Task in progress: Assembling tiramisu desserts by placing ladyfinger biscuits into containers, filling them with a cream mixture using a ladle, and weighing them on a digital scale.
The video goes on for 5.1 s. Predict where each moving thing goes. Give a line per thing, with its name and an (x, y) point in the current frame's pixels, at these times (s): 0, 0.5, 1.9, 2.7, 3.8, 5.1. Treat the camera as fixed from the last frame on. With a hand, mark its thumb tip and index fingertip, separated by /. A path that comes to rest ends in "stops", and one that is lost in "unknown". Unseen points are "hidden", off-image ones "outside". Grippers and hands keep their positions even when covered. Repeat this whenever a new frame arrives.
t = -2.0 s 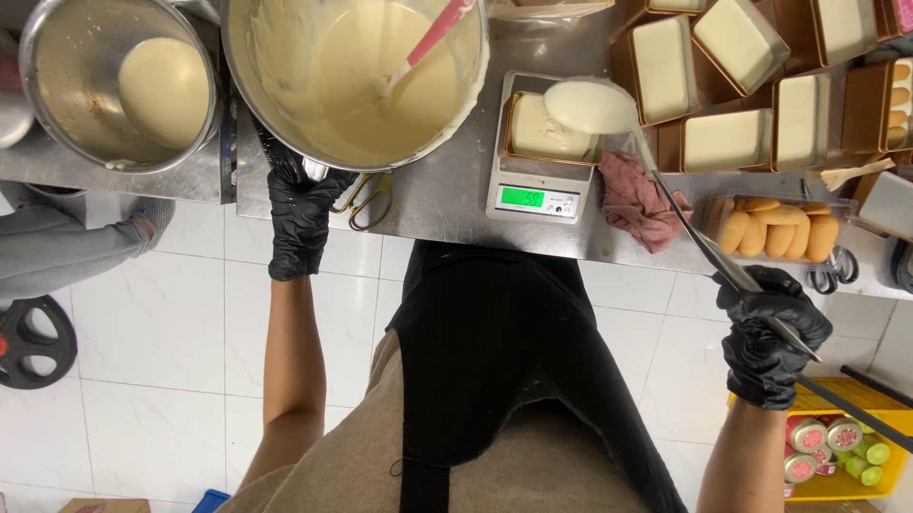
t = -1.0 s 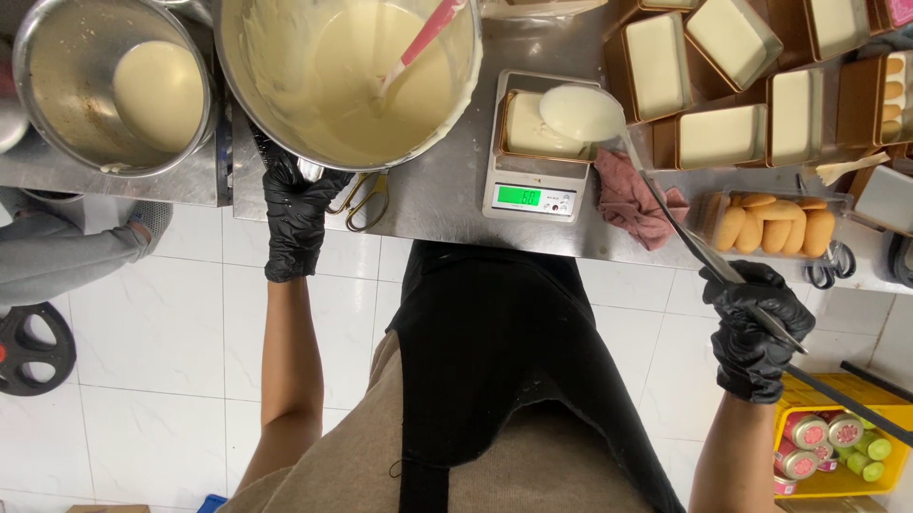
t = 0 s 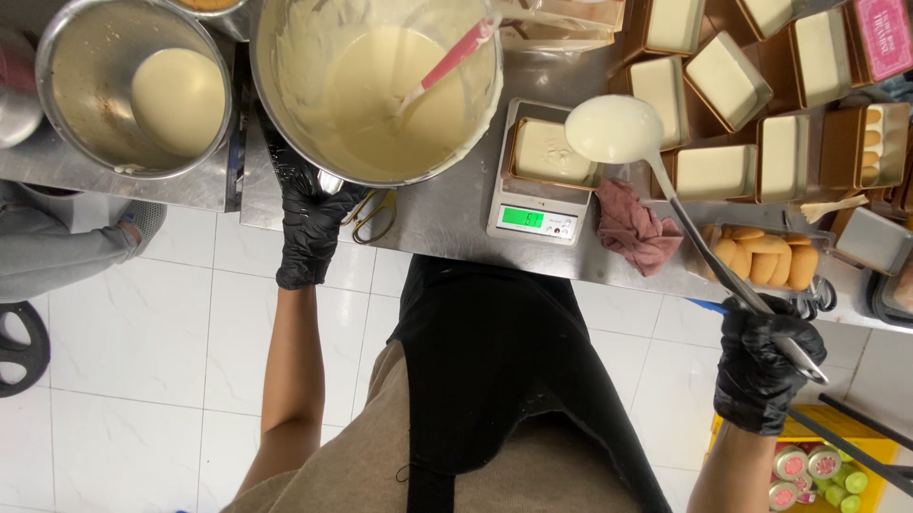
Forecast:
metal ladle: (676, 208) (663, 218) (687, 205) (421, 139) (435, 141) (435, 141)
gold rectangular tin: (553, 154) (553, 154) (553, 154) (553, 154) (556, 151) (687, 198)
pink cloth: (633, 228) (633, 228) (633, 228) (633, 228) (634, 210) (673, 241)
left hand: (363, 190)/(301, 125) (368, 193)/(351, 162) (369, 194)/(352, 156) (365, 189)/(344, 155) (518, 185)/(515, 115) (602, 235)/(613, 137)
right hand: (762, 310)/(743, 323) (763, 306)/(737, 301) (809, 298)/(784, 299) (487, 213)/(470, 175) (603, 210)/(632, 167) (667, 255)/(738, 160)

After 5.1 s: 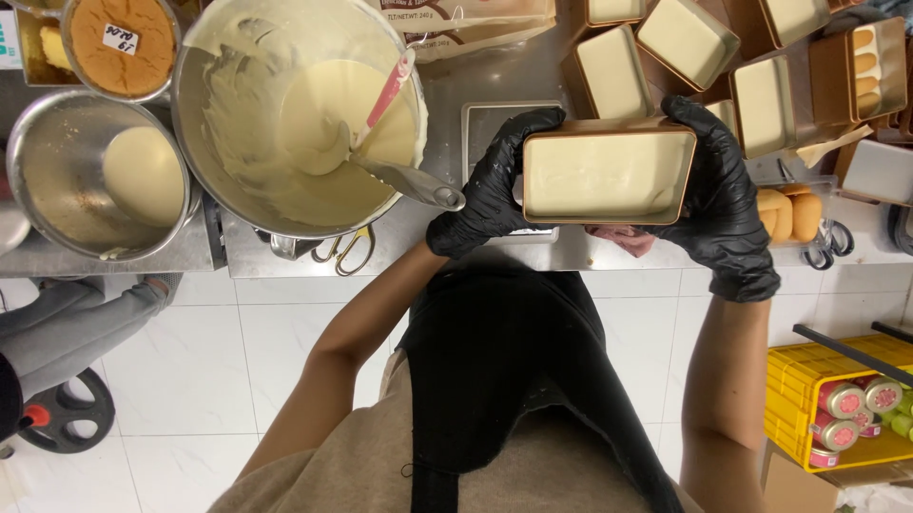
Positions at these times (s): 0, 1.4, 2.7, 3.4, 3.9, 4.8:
gold rectangular tin: (606, 175) (581, 179) (593, 204) (706, 281) (735, 303) (648, 202)
left hand: (563, 217)/(545, 118) (551, 232)/(537, 126) (555, 247)/(554, 149) (632, 264)/(676, 191) (662, 183)/(680, 151) (583, 164)/(602, 169)
right hand: (628, 227)/(677, 115) (572, 233)/(613, 139) (606, 263)/(656, 156) (665, 317)/(745, 278) (689, 332)/(764, 312) (631, 239)/(702, 193)

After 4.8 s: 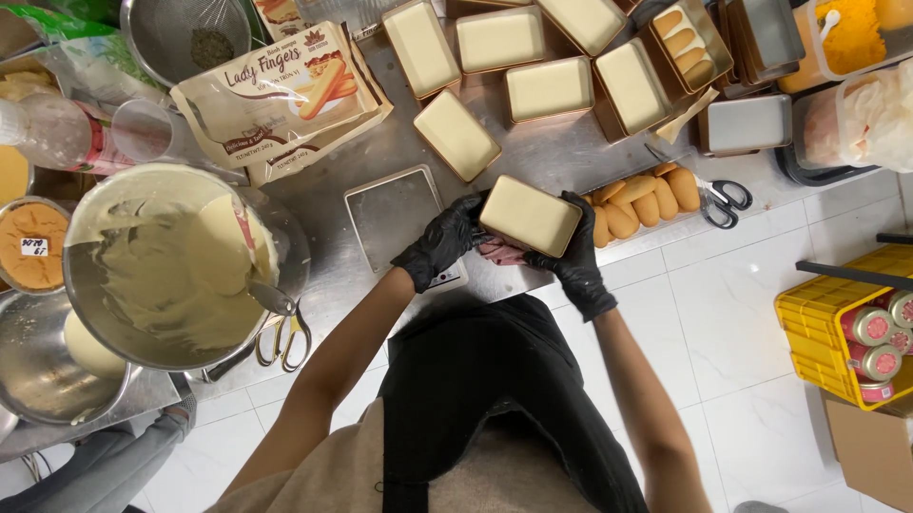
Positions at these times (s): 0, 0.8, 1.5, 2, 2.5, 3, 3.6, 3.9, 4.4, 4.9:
metal ladle: (257, 285) (257, 285) (257, 285) (257, 285) (257, 285) (257, 285) (221, 265) (198, 282) (255, 266) (269, 257)
gold rectangular tin: (529, 218) (560, 142) (547, 135) stops
gold rectangular tin with ladyfingers: (686, 46) (686, 46) (686, 46) (682, 43) (646, 16) (382, 223) stops
left hand: (471, 201)/(492, 199) (510, 164)/(519, 149) (520, 191)/(507, 163) (465, 252)/(470, 233) (448, 257)/(451, 238) (337, 299)/(325, 286) (242, 335)/(213, 325) (238, 334)/(221, 328) (239, 331)/(223, 325) (238, 329)/(216, 320)
right hand: (526, 256)/(573, 194) (588, 176)/(594, 106) (654, 97)/(650, 78) (670, 94)/(684, 83) (678, 84)/(667, 83) (442, 241)/(421, 236) (215, 267)/(202, 256) (232, 317)/(163, 326) (268, 260)/(260, 250) (311, 241)/(300, 227)

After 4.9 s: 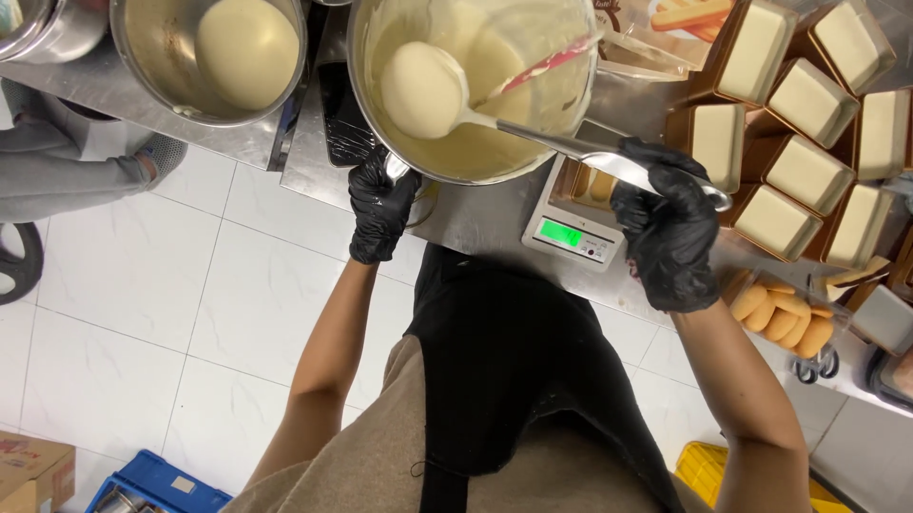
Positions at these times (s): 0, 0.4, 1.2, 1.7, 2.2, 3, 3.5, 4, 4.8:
metal ladle: (542, 140) (606, 159) (686, 223) (722, 238) (692, 233) (713, 250) (726, 261) (692, 249) (722, 263)
left hand: (419, 169)/(406, 143) (415, 181)/(379, 141) (597, 334)/(621, 302) (589, 326)/(613, 281) (576, 317)/(578, 283) (568, 302)/(576, 275) (485, 246)/(484, 245) (477, 242)/(481, 239) (481, 240)/(486, 238)
right hand: (659, 177)/(644, 151) (751, 220)/(730, 198) (857, 303)/(825, 293) (887, 358)/(855, 338) (876, 365)/(835, 336) unknown

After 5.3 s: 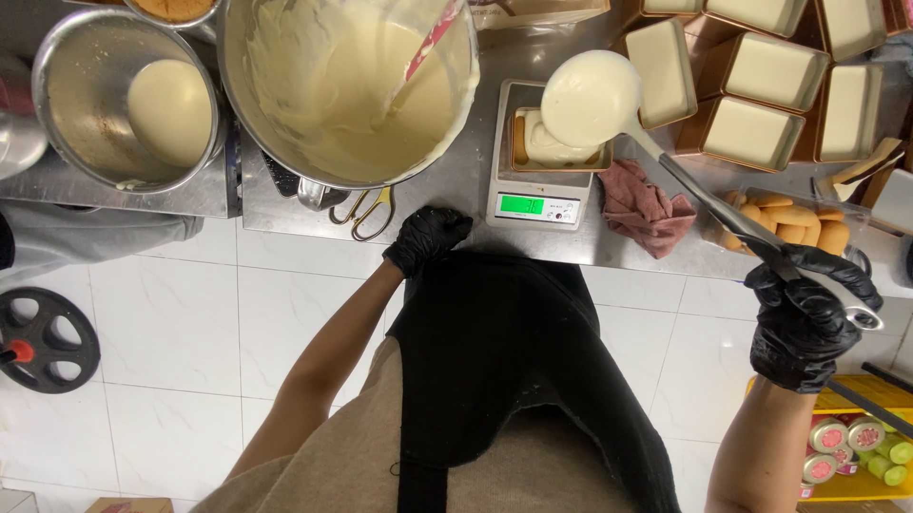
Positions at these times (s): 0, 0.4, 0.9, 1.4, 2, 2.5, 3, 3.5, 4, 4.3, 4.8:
metal ladle: (692, 187) (698, 184) (679, 189) (673, 190) (679, 183) (672, 190) (665, 191) (668, 186) (684, 181) (679, 188) (669, 199)
right hand: (801, 282)/(795, 266) (801, 281)/(798, 281) (802, 287)/(779, 262) (790, 283)/(756, 273) (747, 257)/(769, 259) (775, 276)/(752, 275) (786, 290)/(749, 275) (745, 265)/(744, 278) (794, 271)/(801, 270) (770, 277)/(765, 277) (760, 286)/(743, 296)

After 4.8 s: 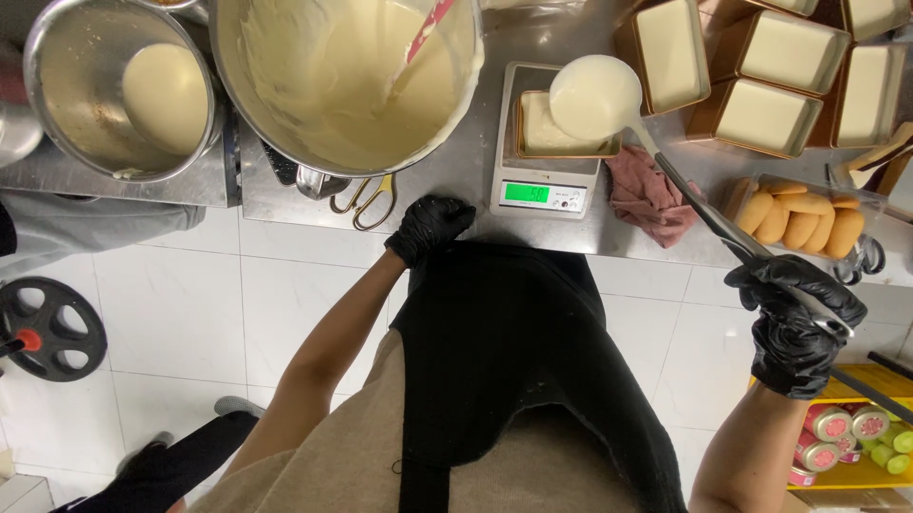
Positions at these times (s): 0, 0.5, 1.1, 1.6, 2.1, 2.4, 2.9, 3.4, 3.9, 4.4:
metal ladle: (682, 188) (697, 184) (718, 170) (716, 170) (706, 169) (715, 158) (763, 157) (437, 121) (423, 110) (423, 110)
left hand: (464, 221)/(469, 215) (465, 221)/(469, 215) (467, 219)/(470, 214) (465, 219)/(472, 212) (468, 221)/(471, 215) (468, 221)/(472, 217) (473, 219)/(466, 221) (472, 218)/(468, 217) (524, 191)/(505, 130) (543, 178)/(538, 106)
right hand: (777, 279)/(759, 289) (800, 286)/(785, 287) (812, 273)/(827, 277) (819, 272)/(829, 273) (846, 261)/(824, 283) (867, 258)/(838, 273) outside/(904, 318) (532, 165)/(509, 137) (614, 212)/(606, 197) (631, 224)/(647, 211)

